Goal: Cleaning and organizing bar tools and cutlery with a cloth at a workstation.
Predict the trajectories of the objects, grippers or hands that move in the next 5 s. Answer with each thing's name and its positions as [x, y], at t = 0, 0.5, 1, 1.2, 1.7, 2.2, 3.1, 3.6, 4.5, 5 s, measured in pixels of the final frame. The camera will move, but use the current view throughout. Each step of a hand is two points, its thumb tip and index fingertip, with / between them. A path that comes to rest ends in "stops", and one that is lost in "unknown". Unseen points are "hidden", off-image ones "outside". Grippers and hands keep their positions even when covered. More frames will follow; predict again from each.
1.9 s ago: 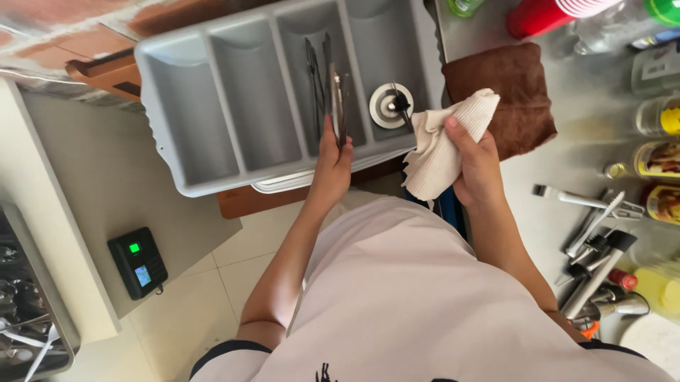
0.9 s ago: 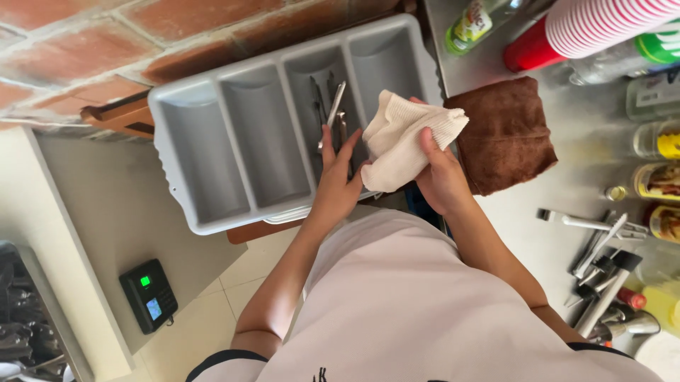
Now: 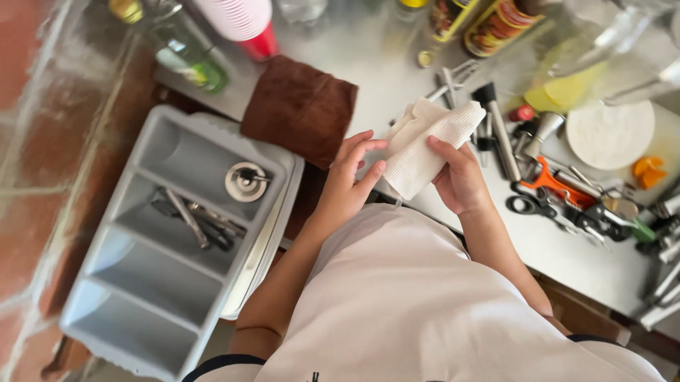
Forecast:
white paper towel: [425, 146] [559, 155] [584, 137] [574, 132] [554, 114] [512, 114] [533, 140] [550, 135] [525, 126] [473, 129]
fork-tipped steel tongs: [438, 92] [438, 92] [438, 92] [461, 101] [456, 117] [444, 98] [516, 120] [515, 126] [506, 121] [453, 110]
left hand: [384, 163]/[384, 144] [497, 160]/[495, 147] [495, 128]/[499, 98] [459, 130]/[464, 99] [470, 134]/[460, 129] [460, 142]/[446, 135] [504, 149]/[493, 149] [494, 154]/[489, 153] [513, 164]/[484, 171] [436, 147]/[421, 168]
right hand: [435, 137]/[428, 117] [568, 154]/[570, 139] [594, 135]/[588, 124] [587, 128]/[579, 118] [564, 107]/[558, 97] [534, 102]/[515, 95] [543, 114]/[538, 109] [560, 106]/[553, 101] [533, 118]/[523, 103] [482, 106]/[475, 94]

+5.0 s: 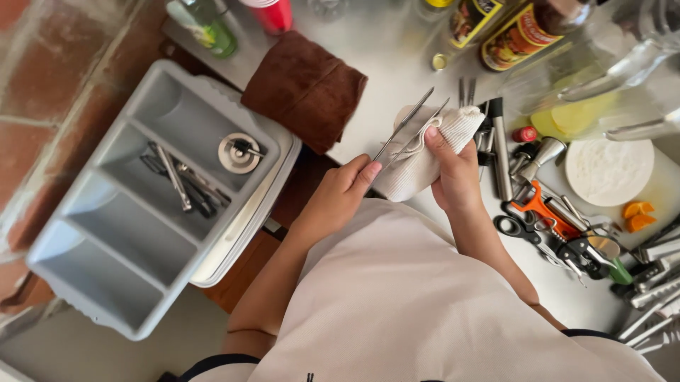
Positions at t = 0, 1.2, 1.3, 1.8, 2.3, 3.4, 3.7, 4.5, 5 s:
white paper towel: [423, 152] [207, 145] [188, 151] [156, 120] [161, 114] [203, 116] [309, 126] [522, 199] [506, 177]
fork-tipped steel tongs: [404, 129] [129, 139] [102, 137] [77, 146] [74, 153] [267, 231] stops
serrated steel ice tongs: [466, 93] [466, 93] [466, 93] [466, 93] [466, 93] [466, 93] [466, 93] [466, 93] [424, 145]
left hand: [378, 163]/[365, 182] [161, 174]/[184, 184] [142, 172]/[172, 178] [117, 173]/[145, 187] [140, 178]/[142, 171] [198, 149]/[172, 122] [274, 153]/[276, 128] [453, 191]/[449, 181] [437, 177]/[426, 175]
right hand: [432, 131]/[431, 117] [185, 137]/[190, 112] [161, 143]/[167, 121] [134, 96]/[143, 88] [142, 84]/[151, 78] [185, 89]/[194, 82] [307, 99]/[308, 92] [551, 192]/[538, 180] [522, 186]/[516, 166]

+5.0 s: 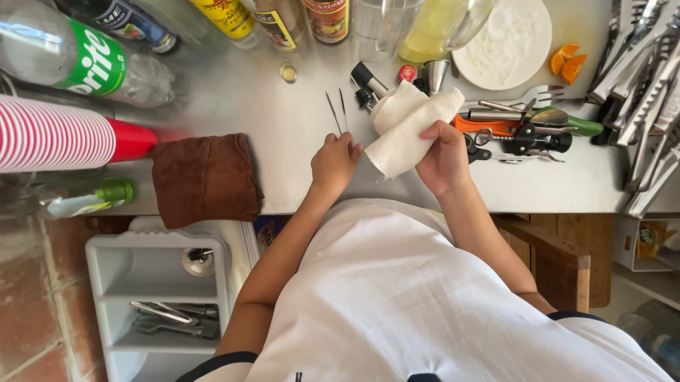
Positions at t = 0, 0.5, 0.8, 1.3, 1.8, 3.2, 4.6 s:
white paper towel: [409, 127] [393, 132] [353, 142] [313, 153] [255, 147] [207, 190] [208, 171]
serrated steel ice tongs: [339, 117] [334, 122] [340, 129] [298, 141] [233, 161] [204, 205] [196, 195]
left hand: [359, 147]/[349, 149] [334, 150]/[326, 139] [322, 159]/[328, 146] [274, 176]/[282, 175] [219, 207]/[208, 195] [180, 237]/[198, 241] [164, 238]/[193, 249]
right hand: [426, 131]/[416, 109] [413, 113]/[398, 109] [364, 121]/[347, 122] [310, 134]/[304, 119] [250, 131]/[243, 104] [187, 176]/[191, 168] [189, 163]/[190, 143]

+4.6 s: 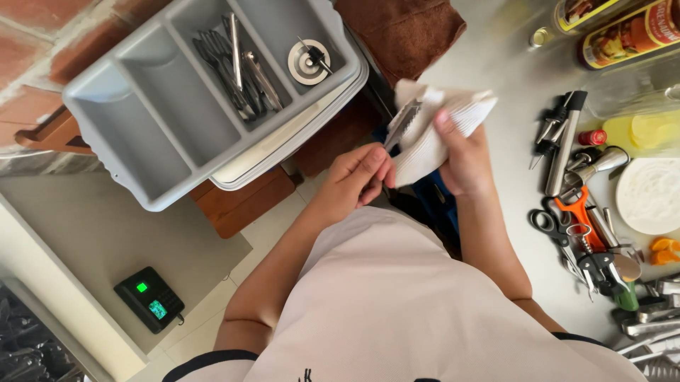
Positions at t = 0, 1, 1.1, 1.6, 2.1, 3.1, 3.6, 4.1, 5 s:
white paper towel: [433, 129] [343, 138] [327, 139] [282, 132] [264, 120] [273, 110] [355, 141] [455, 203] [625, 347]
serrated steel ice tongs: [395, 136] [314, 181] [300, 175] [253, 159] [216, 124] [226, 107] [251, 109] [251, 115] [251, 115]
left hand: [377, 150]/[376, 178] [314, 186]/[328, 183] [305, 196]/[312, 175] [261, 189]/[246, 148] [227, 155]/[214, 123] [231, 125]/[213, 88] [260, 114]/[256, 108] [456, 223]/[469, 198] [550, 260]/[573, 246]
right hand: [442, 113]/[439, 96] [350, 127]/[341, 104] [336, 136]/[324, 116] [295, 122]/[280, 113] [273, 105]/[267, 99] [291, 94]/[283, 91] [379, 133]/[364, 124] [482, 203]/[464, 184] [659, 361]/[641, 336]

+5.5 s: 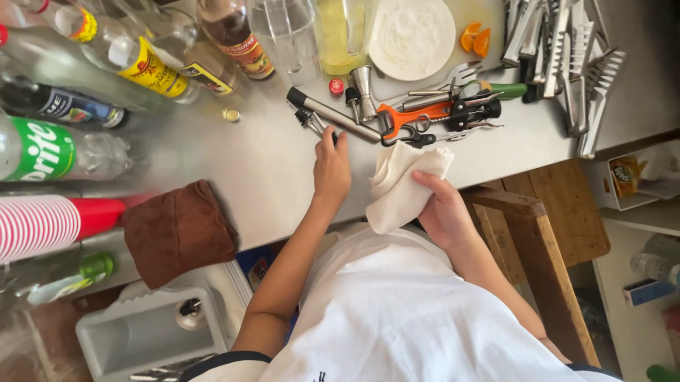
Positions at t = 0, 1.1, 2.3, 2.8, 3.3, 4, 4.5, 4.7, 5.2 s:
white paper towel: [404, 185] [507, 211] [169, 280] [81, 347] [91, 330] [91, 319] [146, 307] [203, 294] [354, 233]
black and steel bottle pourer: [330, 136] [447, 196] [177, 282] [104, 331] [85, 306] [161, 294] stops
left hand: [341, 157]/[344, 132] [495, 206]/[482, 200] [141, 329]/[128, 313] outside/[51, 375] [60, 350]/[46, 335] [106, 322]/[88, 305] [122, 331]/[102, 314] [176, 313]/[162, 291] [315, 255]/[314, 237]
right hand: [419, 173]/[405, 164] [528, 212]/[518, 193] [158, 273]/[159, 256] [60, 345]/[67, 324] [74, 325]/[84, 301] [73, 314]/[85, 291] [139, 297]/[142, 279] [204, 283]/[204, 266] [370, 221]/[363, 207]

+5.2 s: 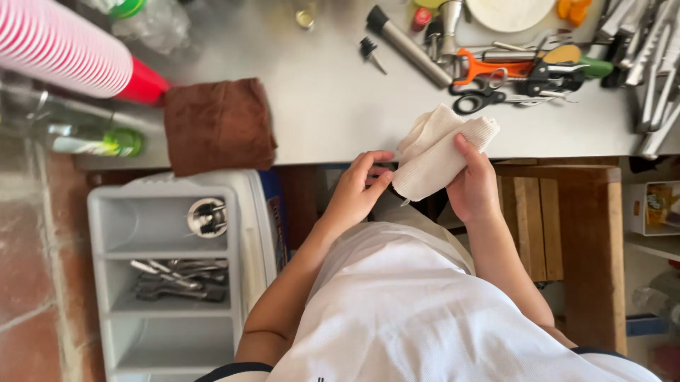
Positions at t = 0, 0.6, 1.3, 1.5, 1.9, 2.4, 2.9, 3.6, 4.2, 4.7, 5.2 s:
white paper towel: [438, 153] [476, 62] [454, 54] [423, 64] [305, 122] [192, 186] [205, 181] [317, 163] [318, 118] [343, 129] [343, 129]
black and steel bottle pourer: [369, 49] [369, 49] [380, 59] [358, 67] [254, 113] [124, 174] [185, 233] stops
steel muddler with black head: [409, 48] [409, 48] [409, 48] [409, 48] [409, 48] [409, 48] [409, 48] [409, 48] [409, 48] [409, 48] [396, 78]
left hand: [391, 173]/[391, 156] [420, 91]/[409, 69] [388, 78]/[388, 76] [369, 89]/[370, 81] [277, 141]/[267, 131] [160, 186]/[128, 174] [163, 186]/[144, 168] [304, 169]/[285, 132] [333, 126]/[326, 99] [418, 114]/[410, 87] [414, 107]/[390, 84]
right hand: [464, 137]/[450, 127] [509, 36]/[488, 31] [465, 22]/[452, 18] [429, 29]/[418, 28] [292, 97]/[288, 91] [162, 174]/[170, 162] [180, 165]/[188, 156] [317, 145]/[317, 133] [381, 110]/[381, 84] [435, 84]/[432, 65] [419, 89]/[422, 68]

